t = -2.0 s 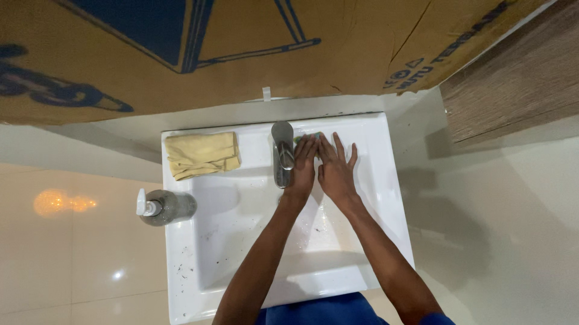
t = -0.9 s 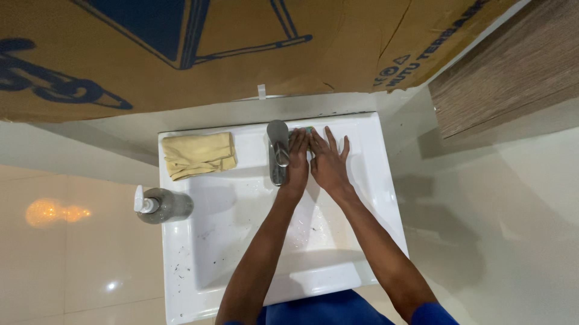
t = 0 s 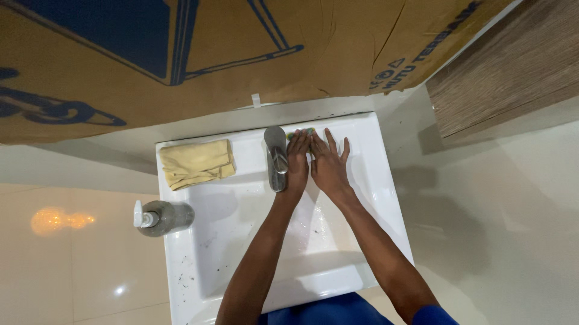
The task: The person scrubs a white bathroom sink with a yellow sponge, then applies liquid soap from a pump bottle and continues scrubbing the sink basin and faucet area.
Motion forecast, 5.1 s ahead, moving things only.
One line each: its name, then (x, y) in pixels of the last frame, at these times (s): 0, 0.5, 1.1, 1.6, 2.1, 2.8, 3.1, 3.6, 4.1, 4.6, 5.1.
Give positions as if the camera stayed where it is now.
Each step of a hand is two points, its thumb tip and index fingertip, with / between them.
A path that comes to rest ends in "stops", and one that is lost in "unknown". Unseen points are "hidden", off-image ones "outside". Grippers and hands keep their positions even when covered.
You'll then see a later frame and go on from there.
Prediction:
yellow and green sponge: (301, 138) (300, 136) (301, 136) (307, 134) (340, 135) (305, 141) (333, 130) (361, 119) (307, 132) (306, 150) (312, 141)
left hand: (305, 150)/(309, 133) (305, 151)/(309, 132) (305, 152)/(310, 132) (308, 146)/(316, 128) (338, 149)/(351, 132) (309, 157)/(313, 137) (329, 147)/(340, 127) (354, 135)/(366, 114) (306, 148)/(312, 129) (306, 168)/(311, 148) (313, 157)/(318, 140)
right hand: (316, 162)/(313, 140) (317, 165)/(313, 139) (316, 163)/(313, 139) (325, 161)/(320, 139) (351, 164)/(349, 143) (326, 166)/(317, 140) (351, 157)/(354, 132) (358, 161)/(370, 142) (328, 167)/(328, 144) (324, 170)/(325, 146) (330, 167)/(332, 147)

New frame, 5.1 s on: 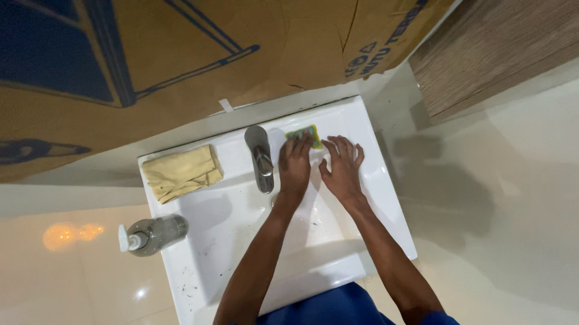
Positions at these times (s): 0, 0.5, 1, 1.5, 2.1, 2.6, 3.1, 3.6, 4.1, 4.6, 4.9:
yellow and green sponge: (303, 138) (329, 121) (334, 129) (306, 142) (368, 204) (369, 191) (375, 168) (357, 111) (321, 116) (304, 119) (332, 115)
left hand: (305, 154)/(309, 137) (325, 134)/(336, 119) (327, 144)/(341, 131) (304, 155)/(312, 144) (361, 213)/(373, 212) (364, 209)/(373, 194) (368, 181)/(379, 165) (350, 127)/(357, 108) (316, 132)/(318, 113) (307, 132)/(304, 115) (332, 129)/(331, 110)
right hand: (323, 163)/(324, 142) (347, 166)/(354, 143) (357, 170)/(356, 144) (359, 194)/(364, 171) (365, 249)/(385, 235) (363, 246)/(385, 232) (365, 208)/(380, 188) (359, 171)/(367, 148) (343, 162)/(346, 139) (337, 151)/(341, 127) (353, 148)/(358, 125)

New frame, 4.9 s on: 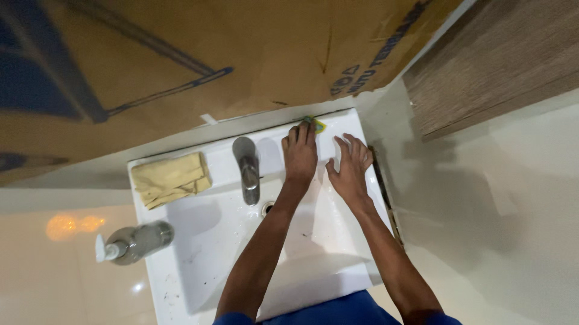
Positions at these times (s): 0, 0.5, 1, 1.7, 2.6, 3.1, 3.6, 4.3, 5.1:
yellow and green sponge: (311, 126) (345, 116) (284, 140) (299, 150) (340, 145) (361, 192) (369, 243) (357, 251) (330, 268)
left hand: (312, 141)/(310, 121) (339, 131)/(345, 112) (285, 155)/(288, 135) (297, 164)/(305, 150) (334, 157)/(345, 145) (352, 204)/(367, 194) (360, 252)/(374, 252) (347, 254)/(364, 256) (320, 273)/(336, 273)
right hand: (331, 161)/(337, 137) (351, 169)/(359, 146) (331, 176)/(335, 154) (330, 180)/(335, 157) (379, 192)/(382, 174) (382, 216)/(382, 198) (378, 253)/(382, 243) (349, 281)/(381, 269) (325, 303)/(334, 279)

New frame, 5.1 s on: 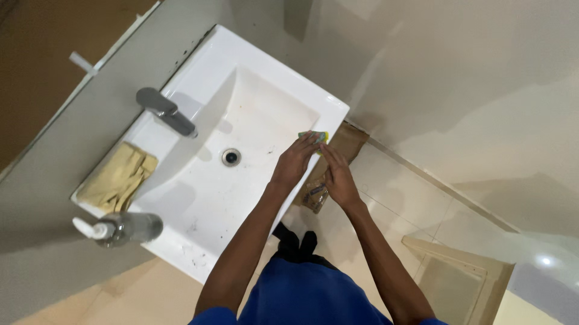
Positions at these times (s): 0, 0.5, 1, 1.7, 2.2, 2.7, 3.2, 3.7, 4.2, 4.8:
yellow and green sponge: (313, 141) (308, 153) (316, 120) (314, 101) (286, 83) (251, 78) (238, 66) (226, 63) stops
folded yellow cloth: (118, 179) (118, 179) (118, 179) (118, 179) (118, 179) (118, 179) (118, 179) (118, 179) (118, 179) (156, 154)
left hand: (310, 151)/(321, 141) (308, 168)/(316, 155) (310, 133)/(323, 123) (314, 113)/(322, 103) (279, 82)/(282, 74) (249, 85)/(243, 75) (241, 78)/(238, 69) (249, 86)/(238, 66) (194, 127)/(180, 112) (192, 151)/(170, 142)
right hand: (330, 170)/(321, 145) (327, 177)/(316, 158) (330, 147)/(323, 125) (328, 126)/(323, 104) (296, 89)/(294, 80) (265, 73)/(261, 68) (268, 65)/(245, 61) (247, 69)/(235, 66) (198, 96)/(182, 93) (197, 136)/(172, 133)

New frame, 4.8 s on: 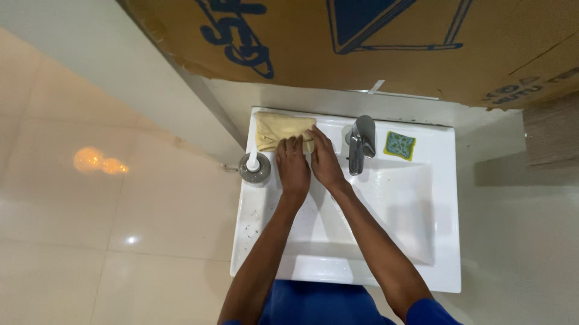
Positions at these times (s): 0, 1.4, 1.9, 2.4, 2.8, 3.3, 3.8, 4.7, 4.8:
folded yellow cloth: (285, 133) (374, 137) (447, 167) (446, 158) (439, 156) (436, 151) stops
clear soap pump bottle: (254, 167) (254, 167) (254, 167) (254, 167) (254, 167) (254, 167) (254, 167) (264, 174) (273, 178)
left hand: (301, 156)/(300, 134) (360, 150)/(364, 142) (432, 166)/(430, 151) (433, 166)/(435, 151) (429, 167)/(433, 154) (409, 167)/(418, 151) (301, 164)/(302, 147) (260, 167)/(253, 157) (266, 169)/(261, 160)
right hand: (316, 152)/(309, 130) (381, 161)/(389, 148) (428, 191)/(451, 181) (434, 183)/(456, 164) (426, 184)/(446, 165) (407, 167)/(420, 150) (310, 170)/(313, 142) (260, 184)/(274, 153) (266, 191)/(282, 158)

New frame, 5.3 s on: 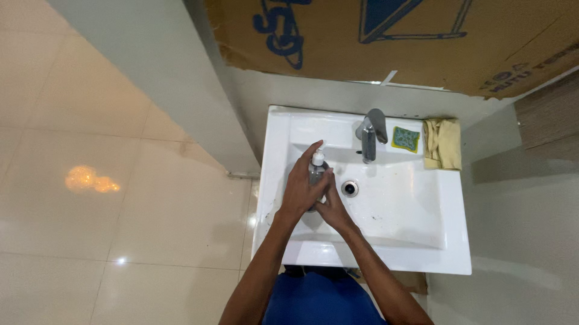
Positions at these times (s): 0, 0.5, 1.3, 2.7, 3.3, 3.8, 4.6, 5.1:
clear soap pump bottle: (317, 179) (324, 170) (334, 165) (290, 172) (295, 171) (308, 179) (310, 214) (329, 222)
left hand: (332, 171)/(319, 140) (341, 159)/(325, 135) (350, 152)/(338, 130) (278, 131)/(293, 150) (292, 127)/(300, 146) (310, 134)/(317, 155) (323, 172)/(324, 194) (353, 185)/(346, 206)
right hand: (309, 200)/(330, 165) (309, 202)/(333, 159) (318, 197)/(343, 159) (280, 195)/(296, 156) (283, 191)/(304, 156) (292, 194)/(318, 169) (291, 227)/(325, 201) (308, 230)/(344, 209)

